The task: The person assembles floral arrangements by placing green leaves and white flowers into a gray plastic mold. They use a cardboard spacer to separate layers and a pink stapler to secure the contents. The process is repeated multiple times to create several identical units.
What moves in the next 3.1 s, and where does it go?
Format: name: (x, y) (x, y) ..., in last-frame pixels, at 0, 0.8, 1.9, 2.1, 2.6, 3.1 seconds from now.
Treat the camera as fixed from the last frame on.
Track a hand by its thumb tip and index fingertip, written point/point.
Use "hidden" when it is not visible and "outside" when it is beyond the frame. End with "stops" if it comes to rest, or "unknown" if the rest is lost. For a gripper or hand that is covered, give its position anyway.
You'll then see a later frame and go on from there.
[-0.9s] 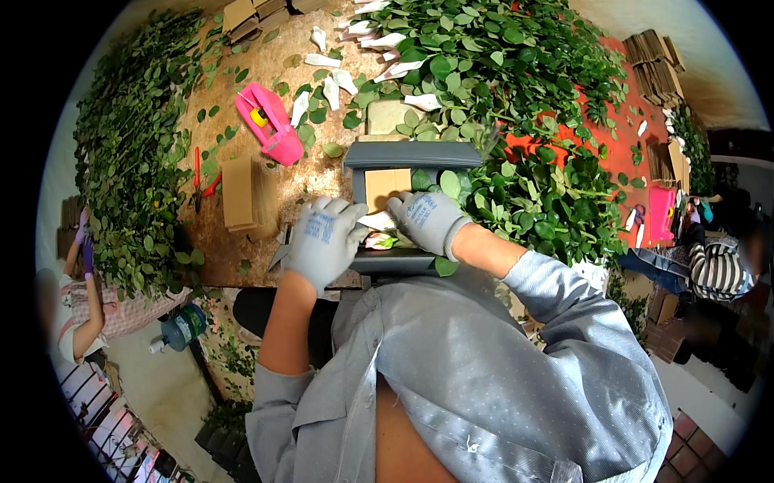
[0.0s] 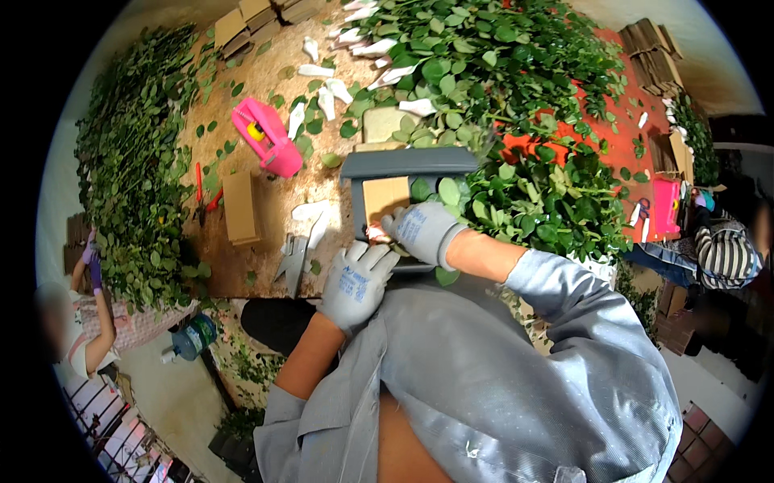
leafy rose stem: (460, 229) (460, 233) (441, 236) stops
leafy rose stem: hidden (453, 62) (441, 196) (438, 208) (445, 206) (445, 216)
white bud sleeve: hidden hidden (360, 210) (373, 211) (373, 204) (376, 213)
left hand: (385, 277)/(393, 257) (376, 272)/(391, 250) (382, 269)/(392, 248) (383, 267)/(390, 248) (386, 268)/(392, 250) (369, 231)/(367, 208)
right hand: (397, 239)/(394, 228) (442, 55)/(441, 51) (457, 200)/(462, 193) (453, 213)/(448, 207) (406, 209)/(403, 196) (409, 218)/(402, 197)

